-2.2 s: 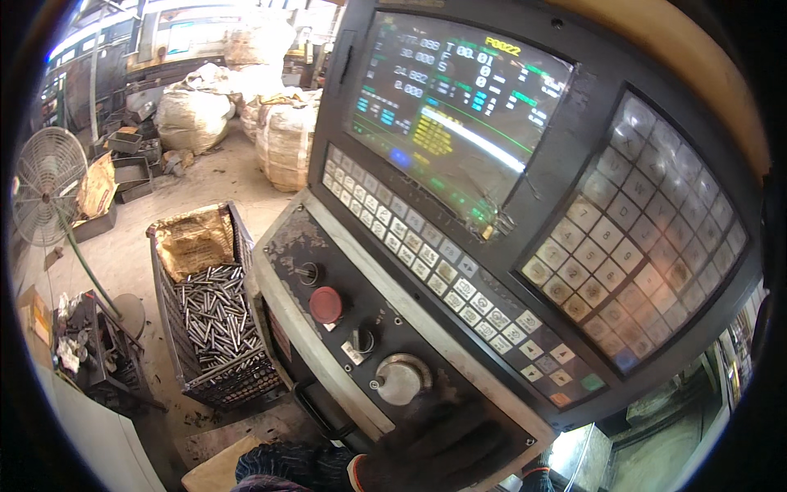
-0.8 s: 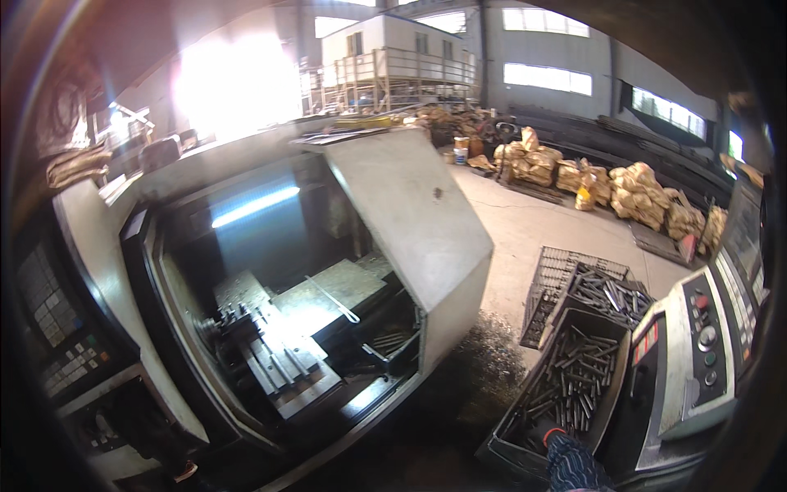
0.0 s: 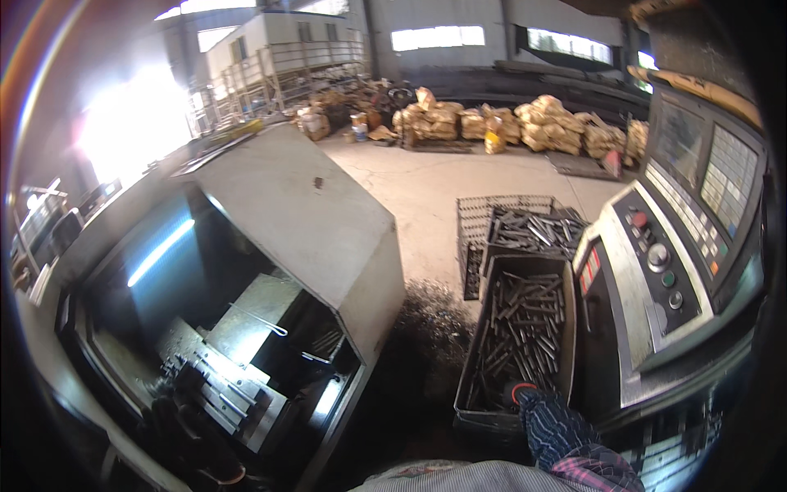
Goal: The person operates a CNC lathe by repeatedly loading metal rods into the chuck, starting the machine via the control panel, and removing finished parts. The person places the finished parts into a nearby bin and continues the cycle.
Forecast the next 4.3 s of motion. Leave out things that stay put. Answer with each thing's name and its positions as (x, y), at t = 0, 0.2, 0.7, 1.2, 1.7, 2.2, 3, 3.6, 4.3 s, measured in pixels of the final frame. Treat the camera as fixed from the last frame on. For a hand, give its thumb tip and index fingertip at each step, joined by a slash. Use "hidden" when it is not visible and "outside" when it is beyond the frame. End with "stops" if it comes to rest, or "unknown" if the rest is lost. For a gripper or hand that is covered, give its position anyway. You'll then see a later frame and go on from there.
hollow steel rod: hidden (494, 401) (580, 412) (642, 469) outside hidden (690, 433) hidden hidden
hollow steel rod: hidden hidden hidden (705, 412) (705, 412) (701, 410) (708, 380) (667, 286) (666, 302)
left hand: (179, 416)/(161, 403) (235, 356)/(220, 343) (452, 336)/(459, 321) (594, 424)/(608, 410) (650, 478)/(664, 466) (692, 419)/(695, 411) (688, 402)/(696, 382) (661, 301)/(667, 265) (670, 305)/(670, 278)
right hand: (503, 404)/(507, 399) (508, 416)/(507, 408) (562, 426)/(573, 412) (618, 477)/(622, 473) outside outside (686, 450)/(689, 450) (687, 427)/(690, 420) (685, 415)/(697, 408)

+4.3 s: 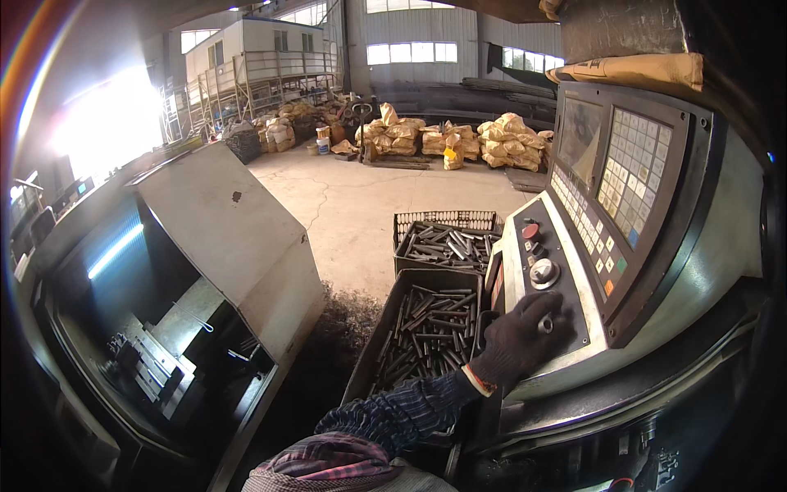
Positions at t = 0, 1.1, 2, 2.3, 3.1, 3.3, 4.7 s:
hollow steel rod: (545, 325) (523, 325) (252, 379) (193, 384) (212, 345) (237, 355) (130, 364)
left hand: (561, 329)/(560, 297) (529, 322)/(550, 303) (272, 381)/(281, 363) (180, 365)/(200, 350) (145, 353)/(135, 354) (127, 383)/(122, 383) unknown
right hand: (628, 440)/(645, 432) (619, 452)/(628, 438) (338, 440)/(340, 423) (219, 409)/(224, 396) (226, 340)/(226, 337) (250, 348)/(250, 347) (131, 353)/(133, 356)

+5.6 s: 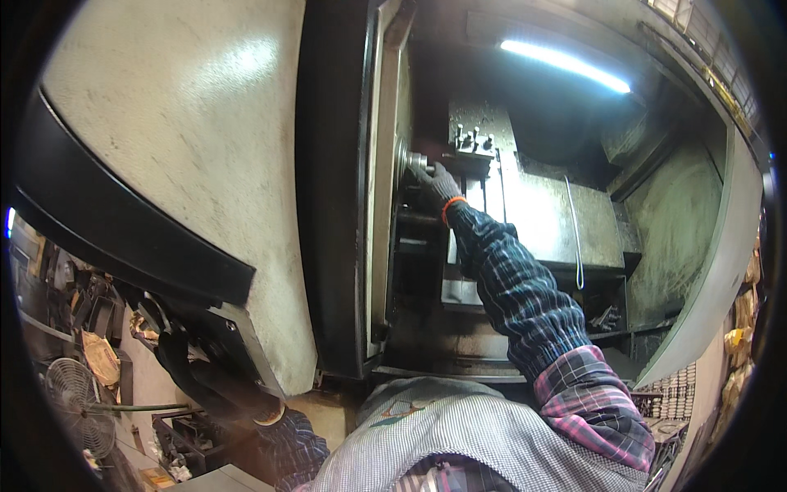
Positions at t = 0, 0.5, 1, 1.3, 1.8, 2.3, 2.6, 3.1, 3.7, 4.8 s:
left hand: (191, 368)/(175, 337) (215, 365)/(183, 332) (478, 297)/(469, 269) (458, 298)/(455, 281) (439, 291)/(434, 273) (510, 334)/(522, 315) (543, 391)/(560, 379) (521, 416)/(539, 409) (518, 444)/(533, 440) outside
right hand: (410, 166)/(427, 170) (419, 188)/(428, 169) (450, 323)/(447, 302) (489, 394)/(496, 392) (532, 373)/(533, 366) (566, 421)/(576, 414) outside (516, 457)/(516, 459) (514, 450)/(513, 452) outside

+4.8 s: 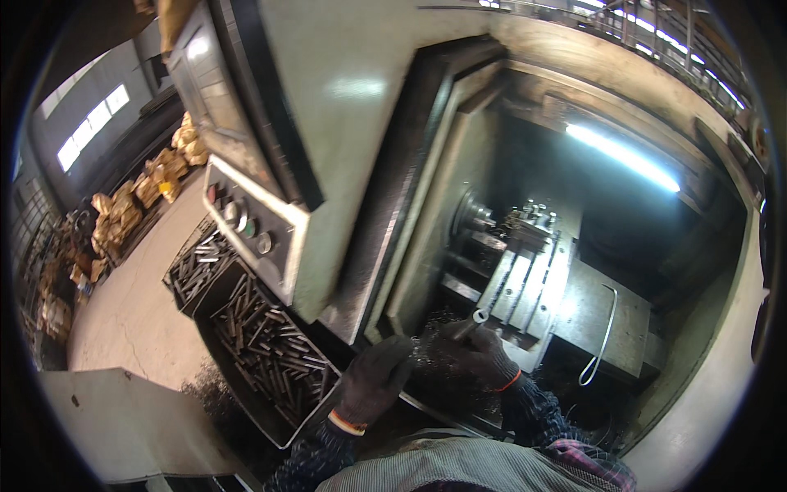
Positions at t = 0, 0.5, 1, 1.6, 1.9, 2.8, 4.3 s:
hollow steel rod: (489, 223) (489, 223) (539, 243) (363, 279) (228, 286) (236, 275) (254, 277)
hollow steel rod: (470, 325) (543, 351) (552, 366) (508, 280) (502, 232) (505, 233) (492, 223)
left hand: (411, 362)/(411, 346) (500, 248)/(494, 227) (536, 258)/(535, 244) (380, 295)/(381, 272) (249, 274)/(239, 250) (245, 253)/(234, 237) (262, 257)/(253, 235)
right hand: (446, 350)/(447, 337) (518, 359)/(523, 351) (531, 372)/(540, 374) (512, 288)/(520, 278) (504, 235)/(513, 233) (524, 225)/(516, 237) (493, 196)/(493, 188)

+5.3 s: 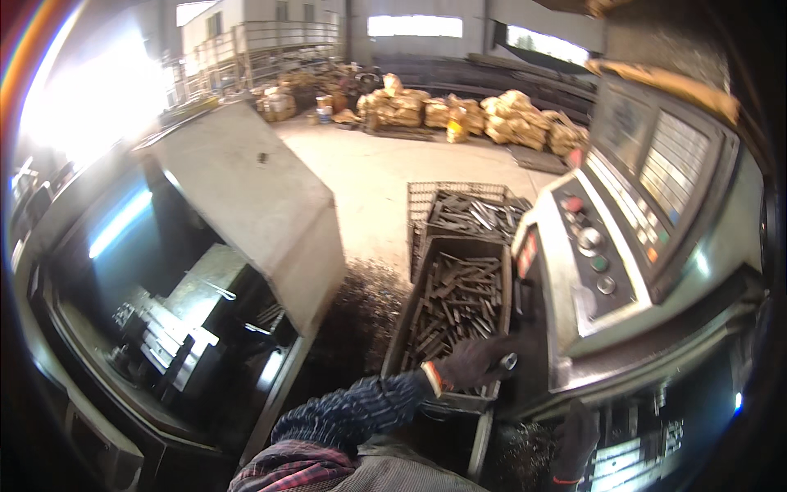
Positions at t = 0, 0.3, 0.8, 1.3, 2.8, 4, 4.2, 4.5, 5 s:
hollow steel rod: (508, 362) (362, 370) (197, 365) (223, 323) (152, 326) (129, 356) stops
left hand: (508, 368)/(523, 348) (375, 375)/(387, 352) (199, 355)/(213, 337) (162, 329)/(151, 335) (109, 382)/(89, 372) unknown
right hand: (572, 421)/(573, 412) (432, 399)/(428, 384) (235, 382)/(232, 373) (245, 313)/(244, 314) (166, 315)/(166, 318) (133, 377)/(134, 367) (135, 379)/(136, 363) (130, 361)/(127, 339) (168, 334)/(161, 342)

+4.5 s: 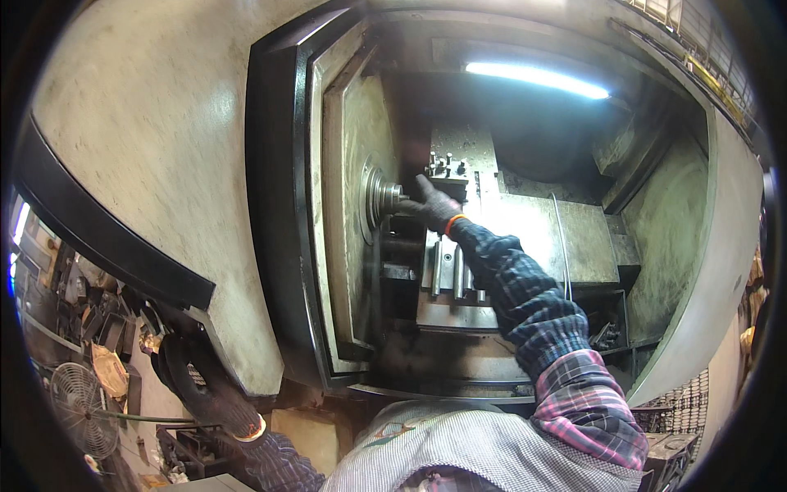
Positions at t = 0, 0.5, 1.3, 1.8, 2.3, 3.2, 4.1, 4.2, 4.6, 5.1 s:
left hand: (192, 351)/(174, 337) (228, 362)/(206, 345) (475, 322)/(468, 297) (504, 313)/(505, 292) (530, 405)/(547, 392) (467, 449)/(480, 441) unknown
right hand: (402, 207)/(423, 177) (474, 232)/(458, 225) (550, 187)/(553, 182) (505, 343)/(510, 340) (546, 491)/outside outside unknown

